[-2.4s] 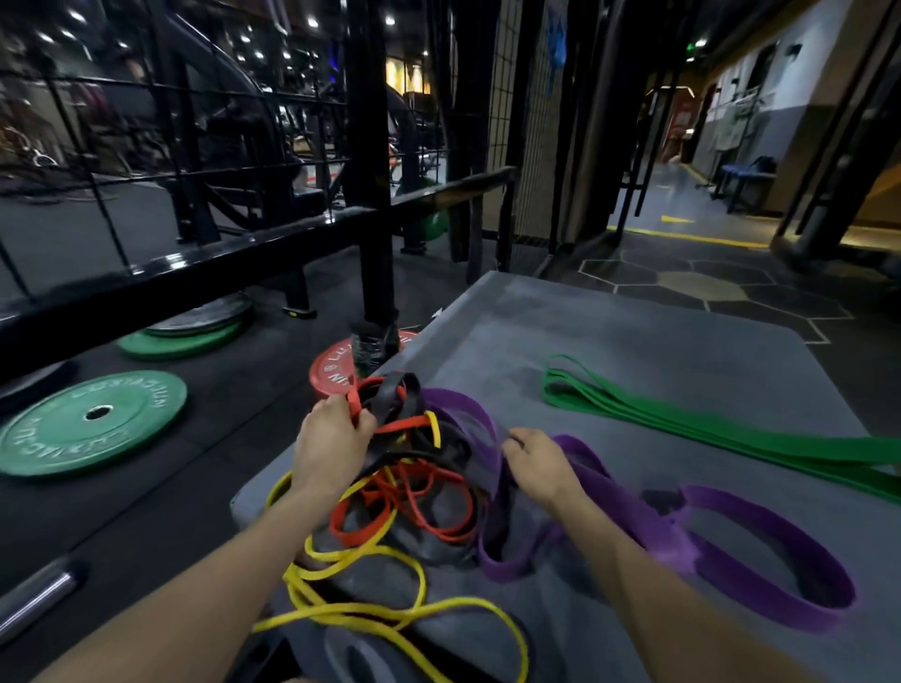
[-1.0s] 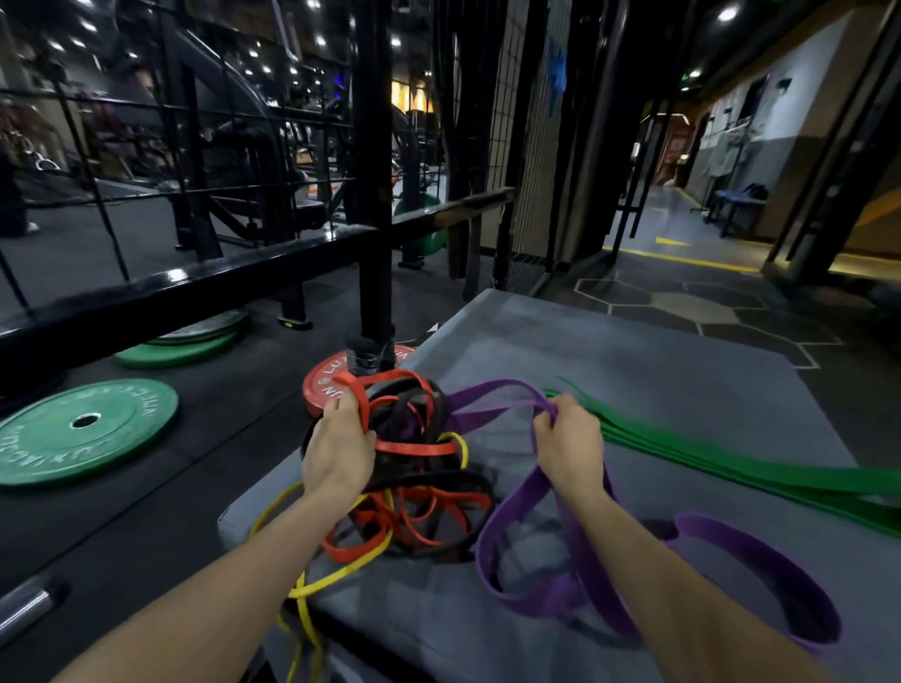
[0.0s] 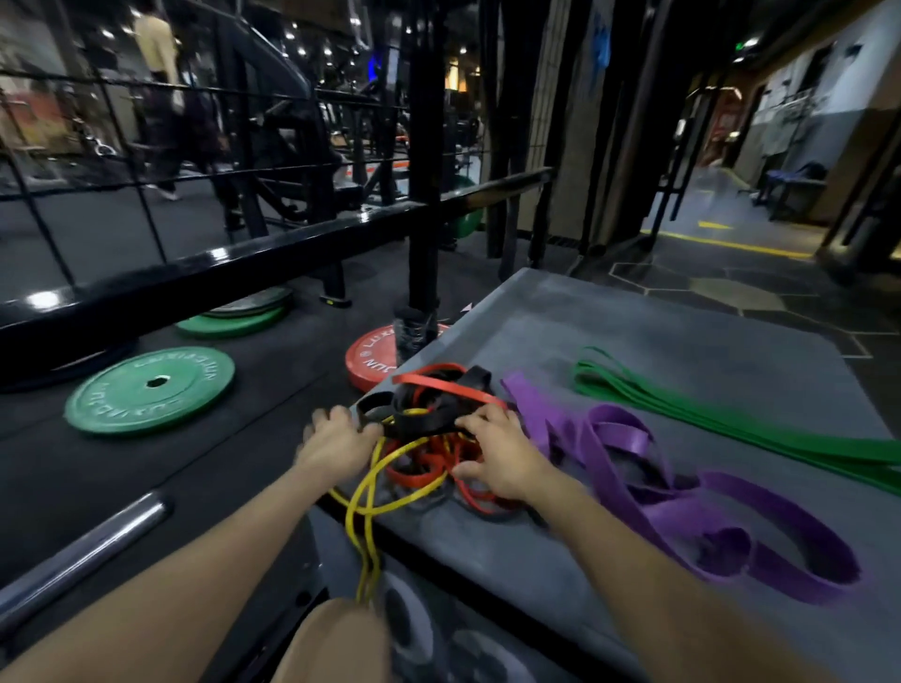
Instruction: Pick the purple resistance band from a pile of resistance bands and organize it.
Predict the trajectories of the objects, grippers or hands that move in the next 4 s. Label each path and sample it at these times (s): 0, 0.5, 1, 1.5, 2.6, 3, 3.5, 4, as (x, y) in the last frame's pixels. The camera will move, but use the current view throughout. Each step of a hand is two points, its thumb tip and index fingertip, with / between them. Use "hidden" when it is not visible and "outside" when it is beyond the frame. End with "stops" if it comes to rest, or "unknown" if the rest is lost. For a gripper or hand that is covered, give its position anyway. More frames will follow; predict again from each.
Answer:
purple resistance band: (662, 500) (662, 500) (662, 500) (662, 500) (660, 507) (682, 512) (819, 483) (742, 511)
black resistance band: (436, 413) (441, 412) (529, 339) (533, 336) (602, 417) stops
red resistance band: (439, 451) (447, 450) (492, 416) (494, 409) (542, 423) stops
yellow resistance band: (377, 486) (381, 464) (470, 381) (484, 366) (494, 423) stops
left hand: (384, 421)/(347, 415) (386, 453)/(375, 453) (490, 302)/(486, 301) (483, 293)/(483, 285) (643, 482)/(604, 457) (655, 510)/(631, 488) (812, 477)/(792, 459) (709, 508)/(693, 493)
right hand: (452, 465)/(455, 413) (469, 465)/(469, 418) (475, 400)/(487, 394) (485, 395)/(492, 384) (698, 500)/(714, 499) (719, 521)/(724, 503) (881, 495)/(879, 467) (840, 514)/(836, 487)

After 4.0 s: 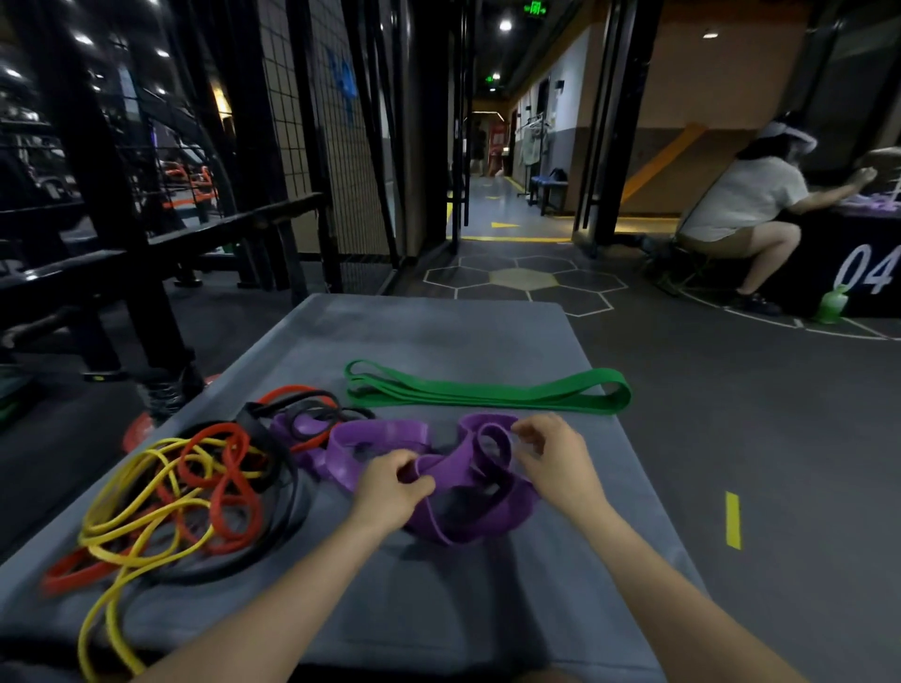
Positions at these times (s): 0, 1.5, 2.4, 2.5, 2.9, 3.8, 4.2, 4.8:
purple resistance band: (458, 472) (460, 487) (464, 320) (471, 293) (438, 241) (478, 266) (428, 311) (444, 269)
left hand: (436, 479)/(428, 470) (438, 423)/(413, 381) (478, 88)/(472, 35) (472, 55)/(460, 3) outside (269, 79)/(253, 64) (421, 201)/(418, 158) outside/(331, 8)
right hand: (517, 448)/(514, 427) (486, 363)/(494, 353) (467, 126)/(450, 119) (464, 92)/(437, 78) (400, 52)/outside (493, 130)/(489, 151) (424, 145)/(428, 157) (439, 202)/(433, 189)

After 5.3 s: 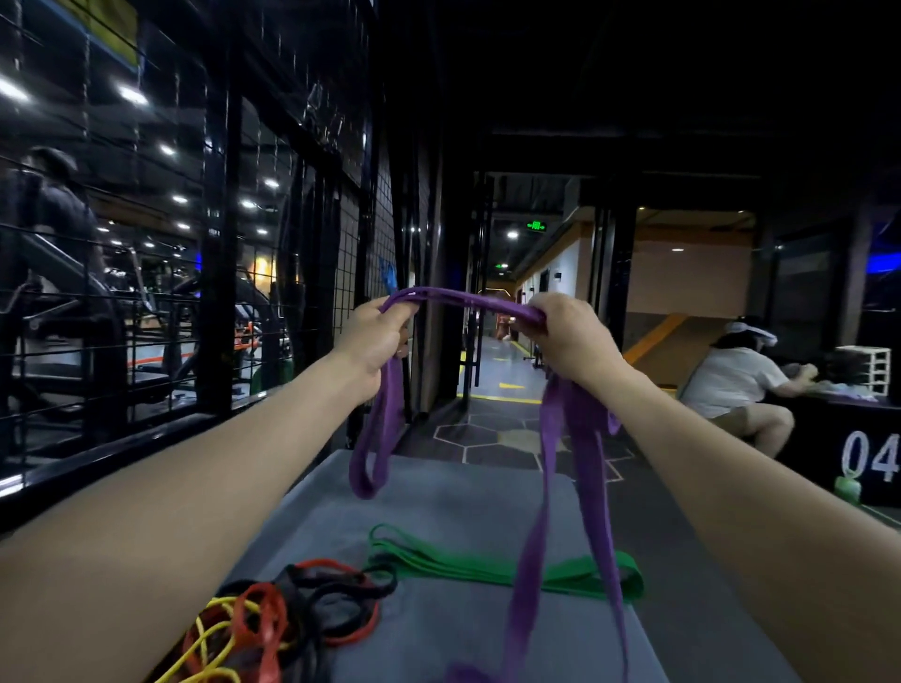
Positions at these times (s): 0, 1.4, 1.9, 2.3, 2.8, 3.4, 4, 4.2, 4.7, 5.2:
purple resistance band: (556, 408) (462, 656) (485, 546) (453, 541) (448, 537) (451, 408) (451, 449) (438, 422) (453, 423) (526, 441)
left hand: (415, 307)/(419, 313) (488, 494)/(485, 477) (459, 406)/(455, 419) (429, 352)/(434, 369) (434, 351)/(434, 373) (393, 394)/(402, 400) (483, 376)/(484, 378) (483, 322)/(484, 328) (495, 316)/(491, 312) (498, 320)/(491, 309)
right hand: (517, 316)/(527, 325) (493, 487)/(490, 472) (510, 445)/(513, 483) (548, 452)/(522, 426) (433, 435)/(443, 415) (501, 449)/(493, 453) (499, 344)/(495, 344) (502, 314)/(498, 318) (501, 311)/(496, 309) (498, 315)/(490, 313)

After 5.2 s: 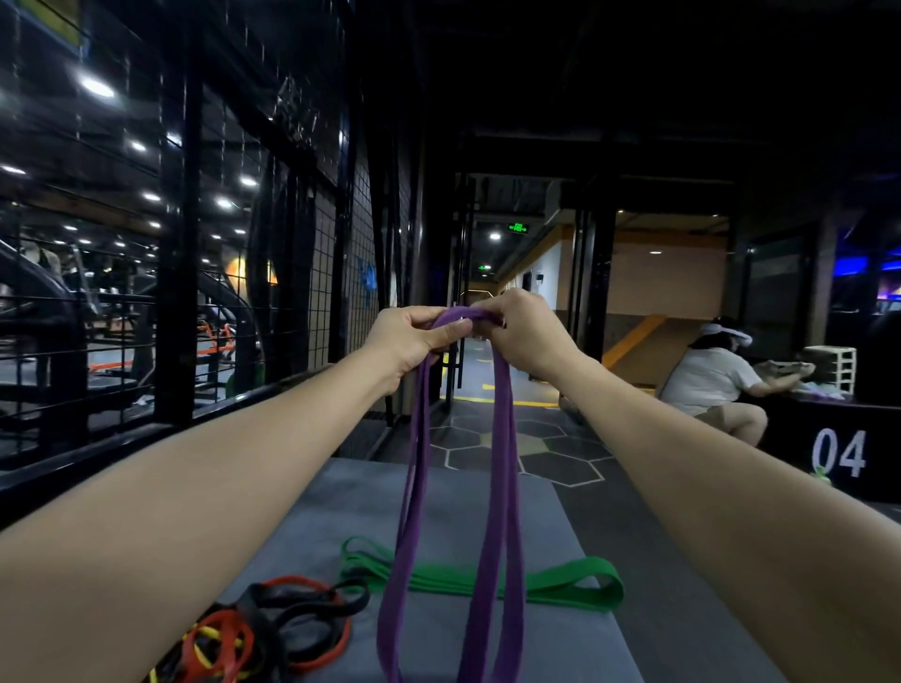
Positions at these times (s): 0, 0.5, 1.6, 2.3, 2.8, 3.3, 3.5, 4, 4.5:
purple resistance band: (500, 451) (466, 480) (473, 486) (477, 601) (475, 621) (468, 618) (462, 618) (458, 621) (451, 616)
left hand: (469, 323)/(464, 311) (506, 399)/(476, 355) (409, 522)/(416, 510) (448, 602)/(455, 584) (474, 625)/(462, 599) (460, 629)/(462, 599) (458, 631)/(461, 599) (361, 562)/(365, 540) (346, 539)/(337, 545)
right hand: (471, 318)/(462, 316) (484, 317)/(475, 331) (605, 447)/(592, 433) (612, 608)/(610, 589) (624, 622)/(617, 601) (494, 621)/(485, 609) (468, 620)/(461, 609) stops

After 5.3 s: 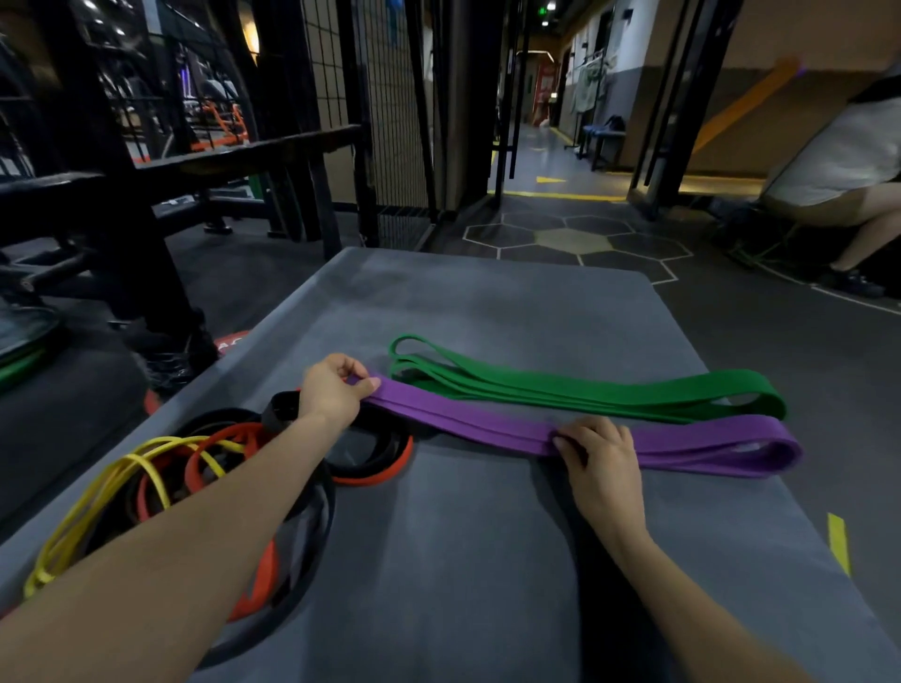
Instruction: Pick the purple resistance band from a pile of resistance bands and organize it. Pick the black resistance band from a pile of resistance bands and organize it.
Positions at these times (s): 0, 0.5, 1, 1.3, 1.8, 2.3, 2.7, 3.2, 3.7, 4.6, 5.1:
purple resistance band: (549, 437) (565, 445) (579, 446) (582, 448) (563, 446) (586, 448) (575, 444) (555, 440) (563, 443) (555, 435) (578, 437)
black resistance band: (317, 479) (317, 479) (288, 435) (266, 419) (218, 406) (238, 417) stops
red resistance band: (225, 472) (225, 472) (229, 475) (216, 474) (240, 562) (186, 486) stops
left hand: (377, 380)/(364, 379) (381, 383)/(362, 379) (400, 459)/(356, 413) (339, 400)/(328, 395) (306, 384)/(332, 369) (403, 438)/(395, 367) (365, 403)/(383, 395) (412, 434)/(412, 392) (455, 432)/(460, 384) (471, 447)/(485, 403) (434, 428)/(447, 393)
right hand: (563, 442)/(561, 437) (428, 424)/(406, 383) (456, 402)/(443, 368) (464, 397)/(451, 364) (447, 427)/(424, 388) (450, 401)/(439, 379) (438, 463)/(427, 419) (502, 445)/(508, 401) (516, 443)/(515, 405) (549, 437)/(545, 408) (493, 433)/(493, 397)

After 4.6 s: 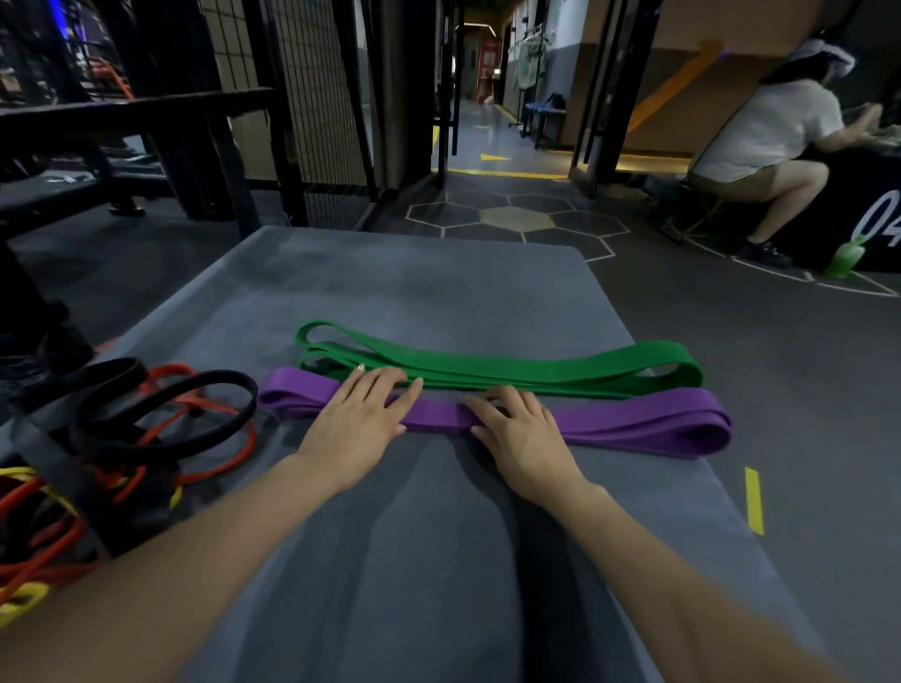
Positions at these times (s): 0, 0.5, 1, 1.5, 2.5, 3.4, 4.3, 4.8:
purple resistance band: (486, 415) (510, 414) (510, 398) stops
black resistance band: (106, 423) (106, 423) (106, 423) (106, 423) outside outside (65, 536) (167, 541)
red resistance band: (85, 493) (85, 493) (85, 493) (85, 493) (139, 475) (61, 502) (158, 533) (209, 528)
yellow resistance band: (28, 535) (28, 535) (28, 535) (42, 652) outside outside (68, 601) (32, 614)
left hand: (391, 437)/(406, 388) (339, 422)/(355, 381) outside/(6, 509) outside/(7, 545) outside outside outside (97, 615)/(51, 528)
right hand: (471, 421)/(468, 390) (407, 422)/(408, 382) (74, 539)/(122, 468) (111, 506)/(165, 417) outside outside (178, 382)/(178, 485) (263, 478)/(291, 517)

